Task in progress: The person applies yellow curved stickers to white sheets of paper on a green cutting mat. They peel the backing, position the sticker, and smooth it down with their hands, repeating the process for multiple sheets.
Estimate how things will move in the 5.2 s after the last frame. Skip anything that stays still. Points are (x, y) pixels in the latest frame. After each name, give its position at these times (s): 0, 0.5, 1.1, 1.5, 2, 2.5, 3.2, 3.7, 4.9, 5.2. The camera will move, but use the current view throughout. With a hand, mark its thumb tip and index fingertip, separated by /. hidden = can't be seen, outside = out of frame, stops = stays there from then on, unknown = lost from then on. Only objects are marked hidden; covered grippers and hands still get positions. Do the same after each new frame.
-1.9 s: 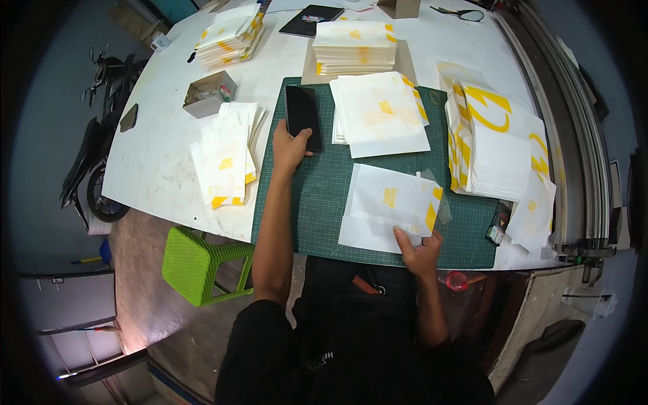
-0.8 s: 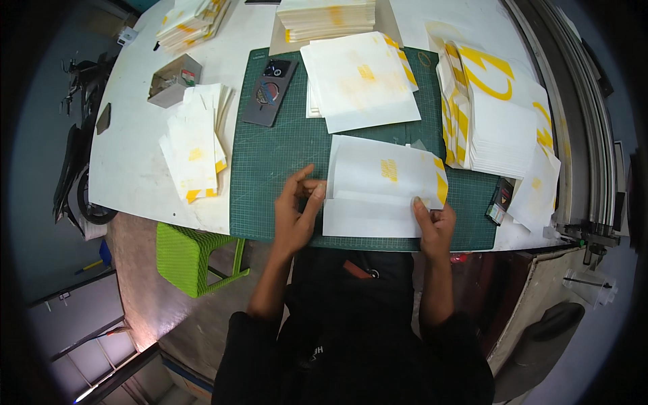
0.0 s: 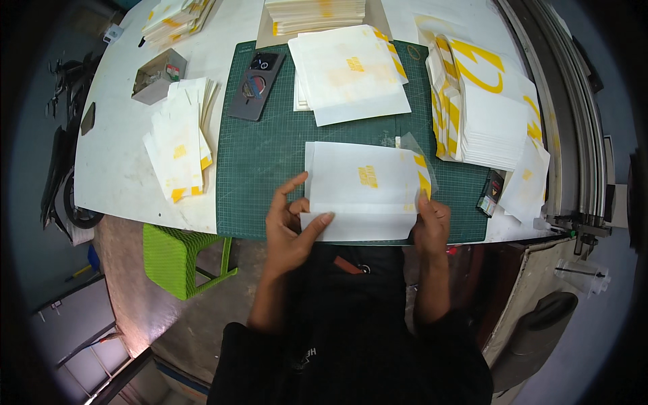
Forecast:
white paper sheet with yellow curved logo: (364, 191) (364, 193) (366, 191) (362, 191) (364, 195) (363, 191) (365, 193) (365, 174) (368, 228) (367, 184)
left hand: (328, 216)/(306, 175) (333, 214)/(298, 170) (334, 211)/(315, 175) (324, 204)/(316, 182) (326, 214)/(321, 193) (326, 221)/(321, 199) (328, 205)/(289, 164) (332, 204)/(303, 170) (323, 249)/(331, 234) (324, 206)/(305, 180)
right hand: (414, 201)/(403, 198) (397, 213)/(410, 193) (398, 209)/(417, 188) (390, 216)/(406, 193) (401, 222)/(407, 208) (398, 228)/(407, 211) (396, 215)/(427, 181) (399, 209)/(430, 180) (397, 239)/(395, 219) (391, 205)/(414, 180)

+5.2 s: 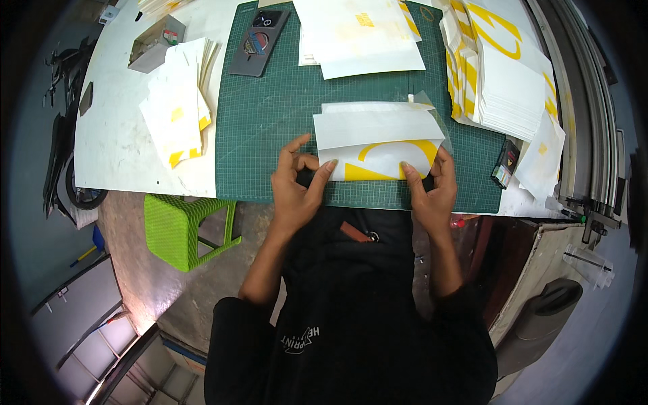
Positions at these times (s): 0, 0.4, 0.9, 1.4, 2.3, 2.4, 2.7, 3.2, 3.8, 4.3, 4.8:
white paper sheet with yellow curved logo: (377, 143) (367, 135) stops
left hand: (330, 166)/(310, 138) (366, 200)/(362, 167) (362, 193)/(357, 158) (360, 192)/(351, 157) (361, 193)/(347, 157) (361, 194)/(347, 157) (360, 193)/(342, 154) (354, 193)/(334, 150) (354, 194)/(334, 151) (362, 201)/(353, 157) (356, 202)/(355, 161)
right hand: (401, 167)/(427, 142) (393, 157)/(429, 131) (380, 192)/(385, 164) (379, 196)/(384, 169) stops

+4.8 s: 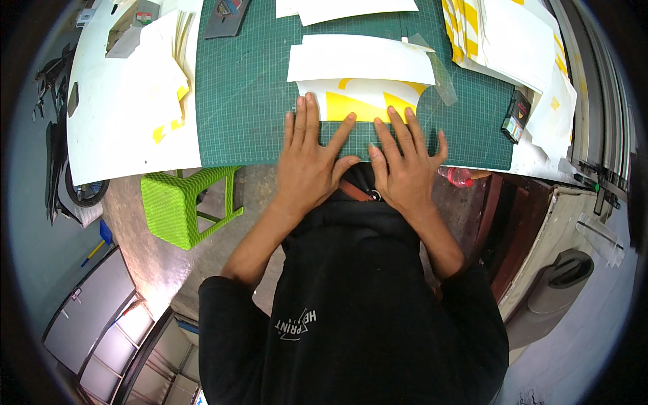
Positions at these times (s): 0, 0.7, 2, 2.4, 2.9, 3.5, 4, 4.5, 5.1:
white paper sheet with yellow curved logo: (361, 81) (362, 80) (363, 82) (364, 80) (360, 96) (358, 105) (362, 90) stops
left hand: (353, 157)/(348, 113) (306, 126)/(305, 114) (312, 145)/(310, 122) (340, 142)/(329, 109) (368, 175)/(366, 139) (370, 180)/(366, 143) (370, 180)/(366, 145) (351, 152)/(364, 129) (361, 137)/(352, 77)
right hand: (376, 151)/(381, 123) (341, 122)/(357, 124) (378, 149)/(379, 133) (398, 147)/(403, 134) (354, 159)/(360, 125) (456, 87)/(404, 45) (468, 69)/(427, 24) (415, 42)/(404, 26) (377, 121)/(376, 91)

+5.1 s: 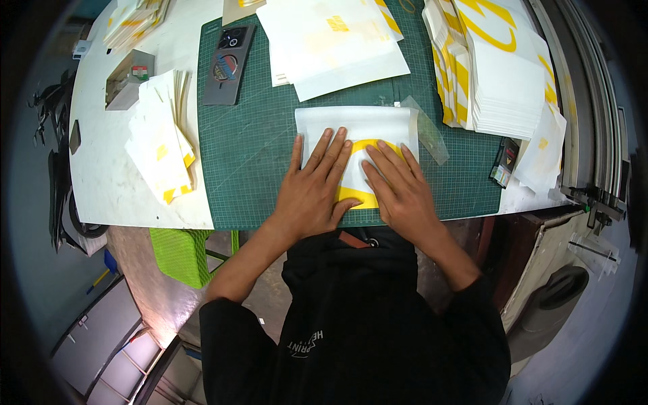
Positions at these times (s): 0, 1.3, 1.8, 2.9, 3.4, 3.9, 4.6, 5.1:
white paper sheet with yellow curved logo: (356, 157) (360, 156) (341, 161) (343, 154) (351, 166) stops
left hand: (359, 199)/(347, 142) (332, 210)/(319, 111) (348, 184)/(333, 128) (359, 190)/(345, 150) (365, 202)/(352, 160) (370, 204)/(355, 162) (372, 169)/(364, 130) (377, 165)/(368, 121)
right hand: (372, 184)/(370, 158) (384, 208)/(381, 120) (354, 215)/(367, 167) (357, 219)/(367, 173) (338, 193)/(340, 143) (346, 174)/(354, 129) (389, 157)/(394, 134) (383, 153)/(389, 122)

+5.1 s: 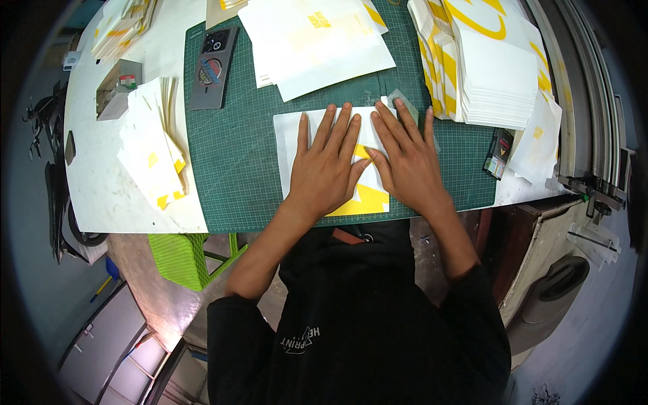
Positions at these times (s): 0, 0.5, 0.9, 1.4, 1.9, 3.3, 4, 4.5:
left hand: (367, 161)/(356, 117) (366, 159)/(351, 115) (341, 163)/(309, 120) (321, 155)/(299, 118) (320, 152)/(297, 116) (310, 217)/(301, 123) (311, 218)/(301, 124) (314, 216)/(300, 130)
right hand: (373, 149)/(377, 117) (374, 148)/(361, 116) (379, 148)/(366, 118) (335, 152)/(320, 122) (383, 148)/(375, 120) (345, 226)/(348, 192) (362, 114)/(367, 109) (298, 112)/(323, 106)

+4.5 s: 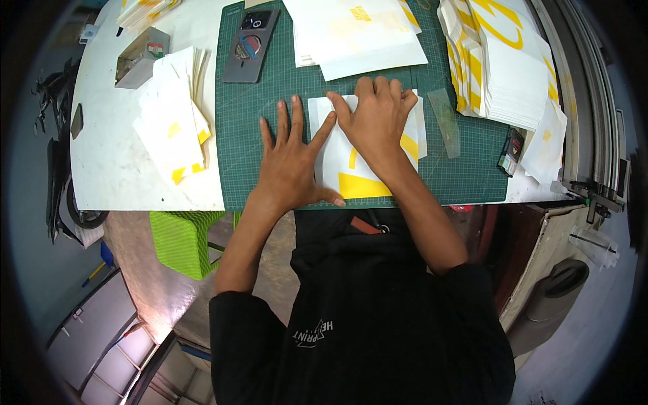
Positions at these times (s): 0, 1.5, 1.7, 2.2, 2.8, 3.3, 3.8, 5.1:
white paper sheet with yellow curved logo: (366, 147) (365, 145) (363, 144) (370, 142) (370, 154) (365, 151) (355, 133) (360, 127)
left hand: (336, 201)/(333, 114) (335, 201)/(331, 120) (334, 195)/(314, 118) (335, 174)/(309, 150) (339, 181)/(298, 133) (320, 173)/(287, 131) (325, 168)/(280, 126) (335, 167)/(341, 143)
right hand: (332, 97)/(355, 94) (408, 94)/(425, 96) (424, 122)/(435, 122) (399, 172)/(414, 165) (424, 162)/(436, 137) (417, 169)/(426, 123) (399, 158)/(417, 115) (373, 174)/(373, 154)

